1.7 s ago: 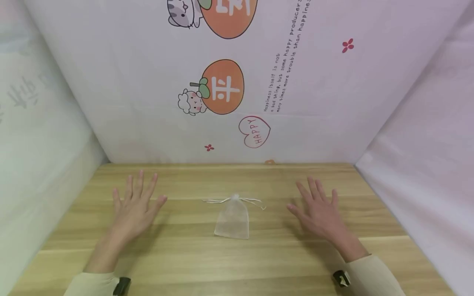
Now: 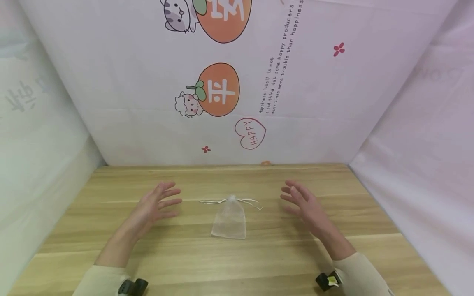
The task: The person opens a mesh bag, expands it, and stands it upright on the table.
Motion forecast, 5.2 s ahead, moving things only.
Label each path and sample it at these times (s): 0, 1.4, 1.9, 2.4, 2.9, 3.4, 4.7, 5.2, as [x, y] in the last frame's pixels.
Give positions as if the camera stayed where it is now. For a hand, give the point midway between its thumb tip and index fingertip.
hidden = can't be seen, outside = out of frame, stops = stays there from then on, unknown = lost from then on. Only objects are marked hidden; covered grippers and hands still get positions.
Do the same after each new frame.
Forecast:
white mesh drawstring bag: [230, 220] [230, 220] [230, 220] [230, 220] [230, 220] [230, 220] [230, 208] [231, 210]
left hand: [175, 184] [193, 194] [204, 196] [212, 198] [220, 201] [227, 206] stops
right hand: [292, 185] [280, 199] [268, 202] [260, 201] [252, 202] [248, 203] [242, 197] [240, 198]

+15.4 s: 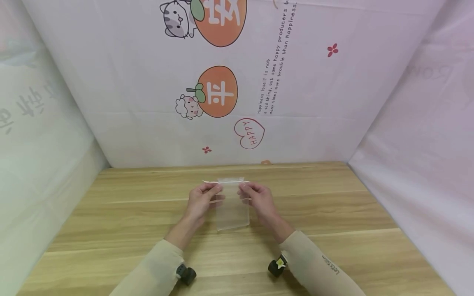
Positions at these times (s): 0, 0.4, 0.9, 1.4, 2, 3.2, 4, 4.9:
white mesh drawstring bag: [233, 205] [232, 204] [229, 204] [229, 206] [225, 211] [231, 213] [232, 215] [226, 216]
left hand: [225, 185] [225, 185] [224, 186] [225, 187] [225, 189] [230, 186] [231, 196] [226, 194]
right hand: [245, 186] [245, 185] [253, 176] [244, 179] [241, 188] [242, 190] [241, 192] [243, 195]

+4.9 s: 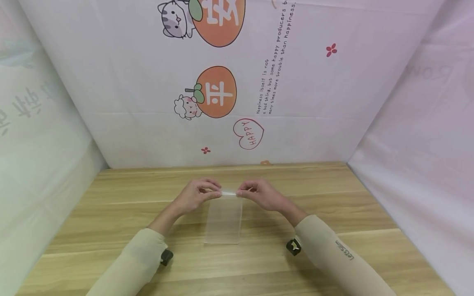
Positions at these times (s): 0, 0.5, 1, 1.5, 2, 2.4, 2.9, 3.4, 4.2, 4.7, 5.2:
white mesh drawstring bag: [225, 217] [225, 217] [227, 218] [228, 219] [227, 219] [226, 218] [227, 213] [222, 205] [229, 206] [228, 205] [229, 203]
left hand: [225, 195] [225, 195] [225, 198] [224, 199] [223, 200] [222, 197] [225, 186] [217, 180] stops
right hand: [242, 195] [243, 196] [244, 196] [244, 195] [243, 196] [244, 194] [244, 191] [247, 179] [245, 180] [246, 180] [248, 178]

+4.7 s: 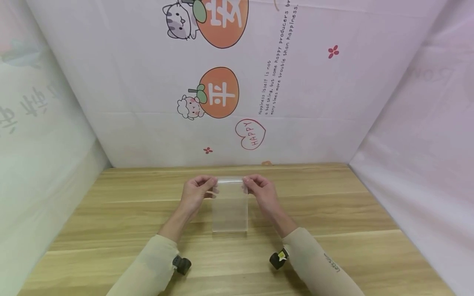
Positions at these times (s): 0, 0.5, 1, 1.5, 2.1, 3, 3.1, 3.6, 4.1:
white mesh drawstring bag: [230, 205] [231, 202] [229, 199] [229, 199] [227, 199] [232, 193] [232, 192] stops
left hand: [222, 179] [222, 178] [220, 176] [219, 176] [217, 175] [220, 179] [221, 182] [226, 193] [227, 194]
right hand: [248, 180] [250, 178] [247, 180] [245, 187] [244, 197] [246, 195] [247, 194] [248, 190] [248, 190]

